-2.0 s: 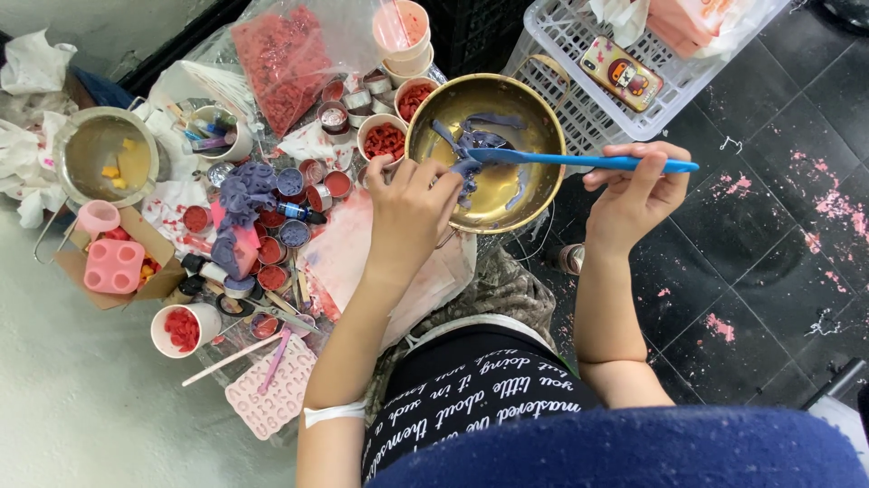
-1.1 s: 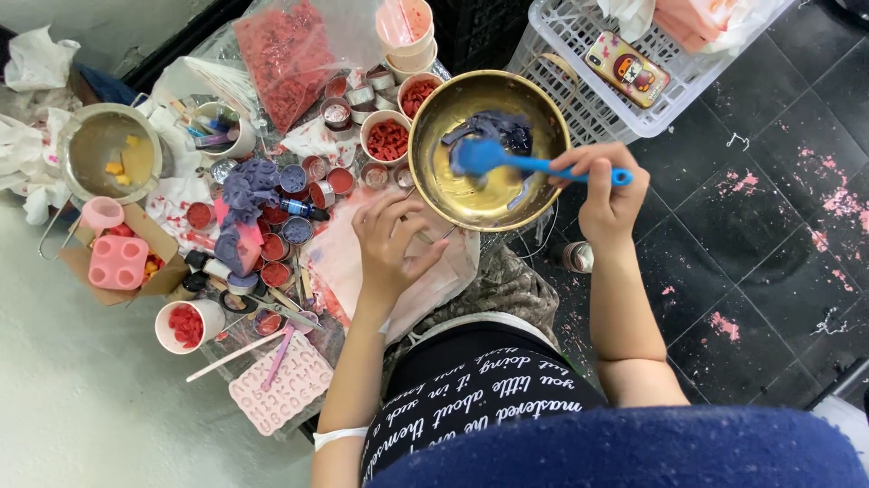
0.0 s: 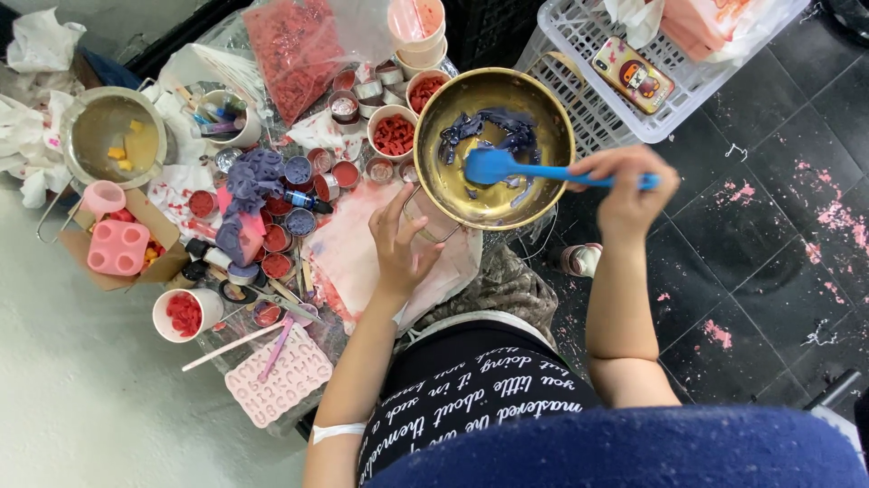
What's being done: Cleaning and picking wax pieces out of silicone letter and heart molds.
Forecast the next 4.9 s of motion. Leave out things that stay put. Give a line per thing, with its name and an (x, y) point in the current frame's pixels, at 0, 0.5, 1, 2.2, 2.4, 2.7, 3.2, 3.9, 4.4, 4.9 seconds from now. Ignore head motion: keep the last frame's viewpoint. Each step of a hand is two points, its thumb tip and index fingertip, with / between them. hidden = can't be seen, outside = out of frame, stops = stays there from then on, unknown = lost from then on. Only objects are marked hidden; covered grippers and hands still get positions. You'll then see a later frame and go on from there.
blue silicone spatula: (554, 172) (570, 163) (537, 173) (600, 130) (587, 103) (589, 101) (593, 116) (600, 118) (585, 163) (555, 209)
left hand: (444, 240)/(423, 216) (443, 239)/(421, 216) (444, 241)/(421, 216) (447, 245)/(422, 220) (453, 246)/(432, 220) (453, 250)/(434, 224) (454, 248)/(433, 224) (454, 252)/(434, 227) (456, 253)/(440, 231) (466, 258)/(449, 241)
right hand: (632, 150)/(598, 173) (648, 148)/(612, 169) (612, 152)/(581, 172) (626, 109)/(645, 110) (612, 68)/(629, 71) (615, 57)/(627, 72) (612, 88)/(640, 91) (620, 101)/(632, 99) (600, 141)/(613, 138) (570, 179)/(572, 190)

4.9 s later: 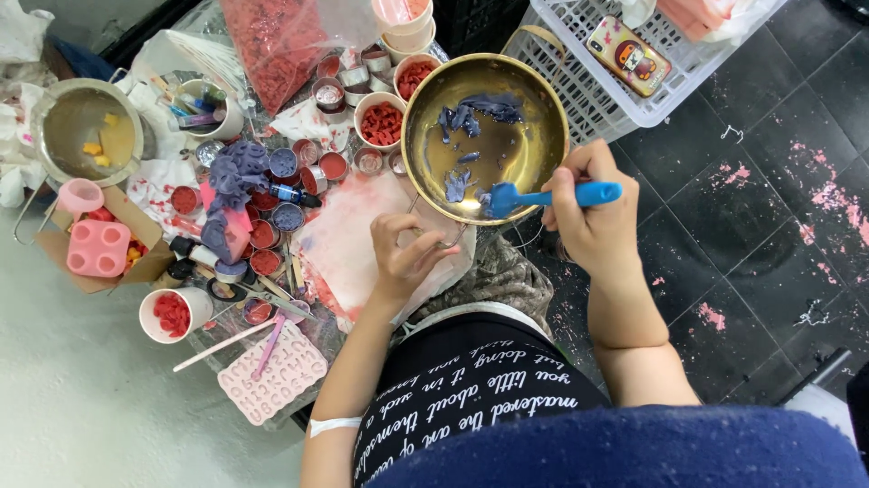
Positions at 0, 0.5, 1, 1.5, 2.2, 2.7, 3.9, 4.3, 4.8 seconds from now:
blue silicone spatula: (546, 199) (567, 157) (541, 183) (585, 156) (589, 132) (588, 121) (560, 89) (558, 104) (552, 82)
purple wax scraps: (474, 119) (469, 118) (472, 114) (475, 118) (472, 121) (472, 122) (465, 119) (467, 148) (464, 155)
left hand: (457, 250)/(440, 234) (461, 250)/(440, 235) (455, 248)/(437, 229) (464, 251)/(447, 239) (483, 255)/(466, 255) (469, 247)/(454, 256) (448, 246)/(429, 253) (448, 245)/(435, 251) (449, 249)/(430, 255)
right hand: (560, 169)/(562, 179) (602, 142)/(610, 145) (590, 189)/(575, 188) (608, 158)/(628, 153) (609, 125)/(646, 125) (621, 96)/(647, 94) (576, 75)/(595, 67) (590, 73)/(607, 65) (572, 56)/(592, 44)

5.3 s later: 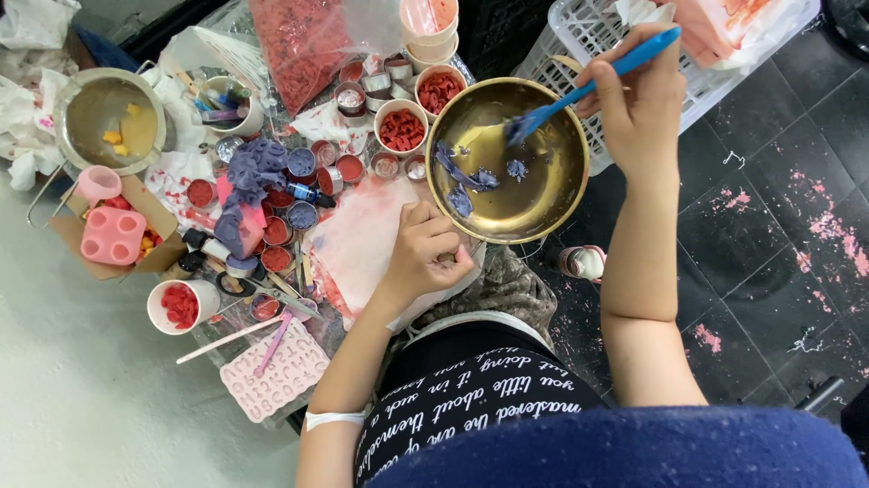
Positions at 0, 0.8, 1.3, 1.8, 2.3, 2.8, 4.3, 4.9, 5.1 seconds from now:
blue silicone spatula: (584, 91) (504, 114) (527, 109) (520, 133) (588, 156) (588, 173) (583, 180) stops
purple wax scraps: (472, 178) (459, 184) (475, 188) (491, 196) (491, 170) (494, 166) (496, 169) (496, 173) (495, 179)
left hand: (460, 251)/(445, 256) (457, 255)/(439, 259) (457, 254)/(440, 259) (460, 252)/(453, 253) (466, 240)/(461, 231) (503, 190)/(495, 184) (494, 192)/(500, 177) (500, 184)/(496, 178) (496, 180)/(494, 177)
right hand: (601, 60)/(623, 52) (514, 92)/(517, 73) (555, 88)/(555, 79) (538, 113)/(532, 98) (664, 136)/(647, 142) (658, 156)/(641, 161) (637, 164)/(627, 166) (646, 167)/(632, 169) (645, 169)/(629, 171)

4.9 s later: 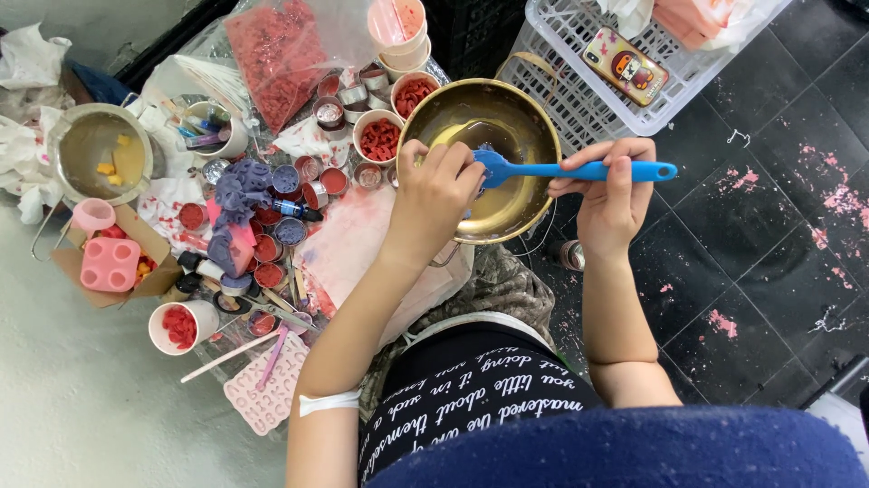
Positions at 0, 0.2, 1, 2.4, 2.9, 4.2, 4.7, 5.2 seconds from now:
blue silicone spatula: (565, 171) (563, 170) (552, 167) (533, 193) (514, 177) (533, 190) (525, 172) (572, 155)
purple wax scraps: (479, 171) (478, 177) (471, 191) (452, 200) (455, 200) (452, 205) (462, 208) (462, 208)
left hand: (482, 181)/(478, 175) (478, 177)/(475, 174) (478, 166)/(467, 159) (450, 267)/(438, 249) (447, 248)/(423, 221) (434, 246)/(412, 224) (436, 248)/(415, 226) (438, 251)/(418, 227)
right hand: (625, 155)/(612, 158) (624, 157)/(610, 160) (617, 162)/(600, 163) (586, 191)/(559, 208) (554, 182)/(540, 200) (583, 171)/(570, 204) (584, 165)/(567, 194) (740, 153)/(651, 175)

